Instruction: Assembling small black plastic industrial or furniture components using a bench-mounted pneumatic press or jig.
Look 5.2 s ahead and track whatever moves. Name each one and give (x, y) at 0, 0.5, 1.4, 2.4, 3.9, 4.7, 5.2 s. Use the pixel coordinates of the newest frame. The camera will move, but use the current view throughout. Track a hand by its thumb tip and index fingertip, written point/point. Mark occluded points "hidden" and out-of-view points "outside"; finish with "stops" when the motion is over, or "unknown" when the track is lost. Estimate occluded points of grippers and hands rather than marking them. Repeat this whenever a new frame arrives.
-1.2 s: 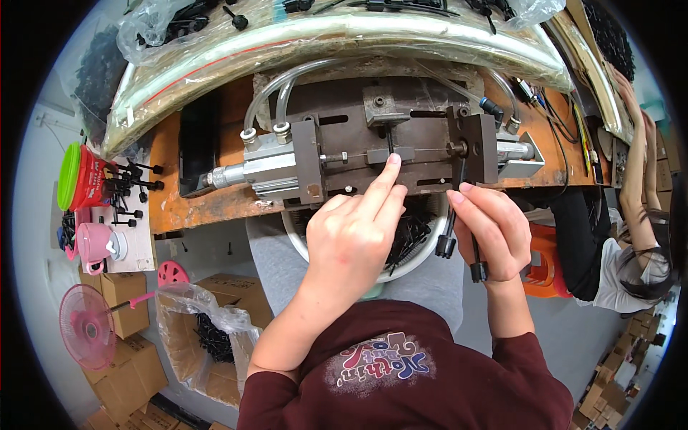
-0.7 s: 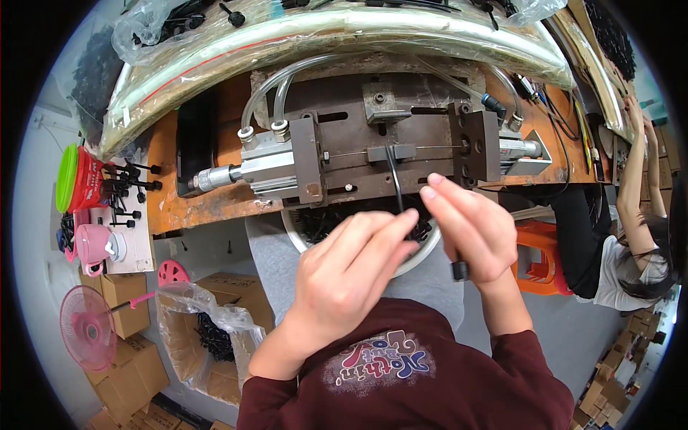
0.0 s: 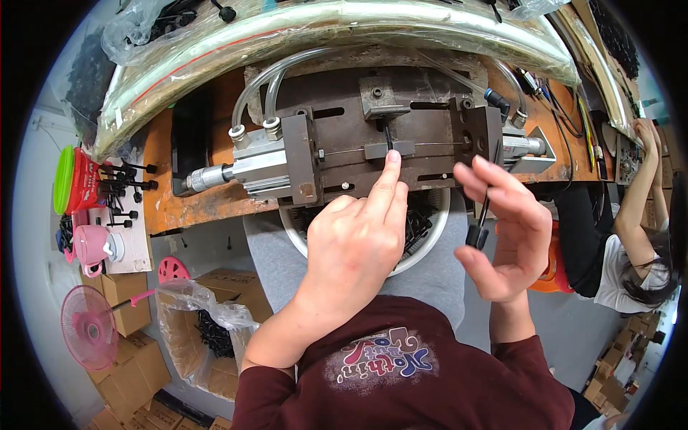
black plastic stem with knob: (389, 140) (394, 154) (392, 154) hidden hidden hidden hidden
black plastic stem with knob: (485, 206) (436, 171) (388, 239) (403, 268) (389, 269) (477, 190) (68, 243)
left hand: (394, 211)/(391, 190) (392, 228)/(392, 206) (367, 299)/(371, 272) (390, 331)/(376, 303) (375, 306)/(391, 295) (450, 242)/(462, 227) (70, 238)/(76, 186)
right hand: (455, 250)/(484, 189) (428, 219)/(441, 199) (407, 214)/(404, 197) (417, 228)/(407, 220) (421, 222)/(379, 227) (515, 104)/(494, 112) (518, 106)/(497, 86)

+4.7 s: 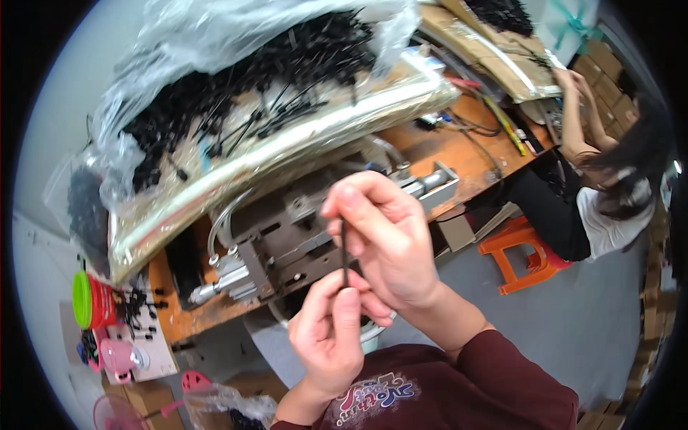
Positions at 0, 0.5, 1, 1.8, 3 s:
black plastic stem with knob: (345, 256) (132, 330) hidden hidden hidden
left hand: (348, 292)/(359, 279) (135, 327)/(133, 301) unknown
right hand: (342, 195)/(330, 209) (359, 186)/(346, 178) (318, 290)/(312, 280) (350, 330)/(349, 324) (358, 338)/(356, 333)

